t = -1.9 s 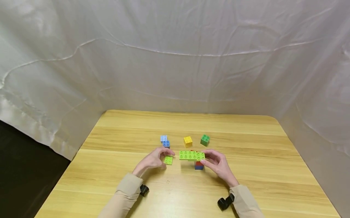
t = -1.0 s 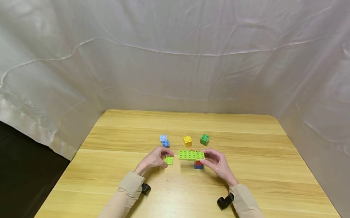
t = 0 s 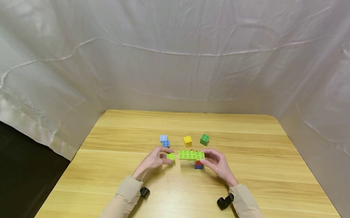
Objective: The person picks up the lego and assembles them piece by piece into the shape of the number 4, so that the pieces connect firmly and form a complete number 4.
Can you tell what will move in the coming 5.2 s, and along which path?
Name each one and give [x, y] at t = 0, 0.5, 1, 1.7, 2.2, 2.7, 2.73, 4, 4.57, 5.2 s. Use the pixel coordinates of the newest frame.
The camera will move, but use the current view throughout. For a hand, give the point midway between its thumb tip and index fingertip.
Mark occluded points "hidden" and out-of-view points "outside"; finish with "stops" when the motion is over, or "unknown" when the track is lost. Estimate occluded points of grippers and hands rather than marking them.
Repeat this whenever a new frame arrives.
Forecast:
left hand: [174, 157] [177, 157] [180, 158] [184, 158] [185, 158] stops

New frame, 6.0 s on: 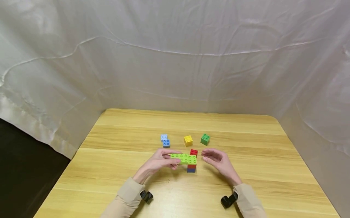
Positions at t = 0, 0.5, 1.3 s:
right hand: [204, 155] [201, 154] [195, 152]

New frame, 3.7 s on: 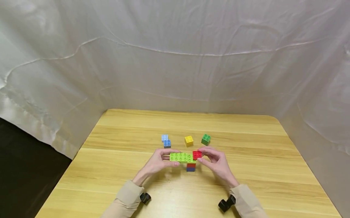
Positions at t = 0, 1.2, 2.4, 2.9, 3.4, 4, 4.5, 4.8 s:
right hand: [200, 155] [195, 157] stops

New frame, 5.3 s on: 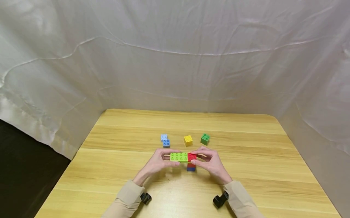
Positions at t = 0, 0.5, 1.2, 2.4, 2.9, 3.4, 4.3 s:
right hand: [193, 158] [193, 158] [195, 156] [208, 138] [208, 138] [208, 140] [212, 141]

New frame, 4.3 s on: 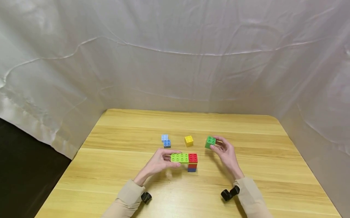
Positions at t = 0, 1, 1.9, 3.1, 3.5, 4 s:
dark green square brick: [211, 142] [201, 148] [195, 153] stops
right hand: [213, 142] [204, 149] [198, 152] stops

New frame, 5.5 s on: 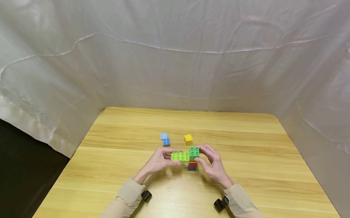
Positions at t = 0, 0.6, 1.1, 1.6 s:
long lime plate with red and blue brick stack: [184, 157] [184, 157] [188, 156] [195, 154]
dark green square brick: [195, 153] [195, 153] [197, 152] [204, 150]
left hand: [182, 158] [182, 159] [185, 157] [189, 153]
right hand: [196, 153] [196, 154] [198, 154] [204, 152]

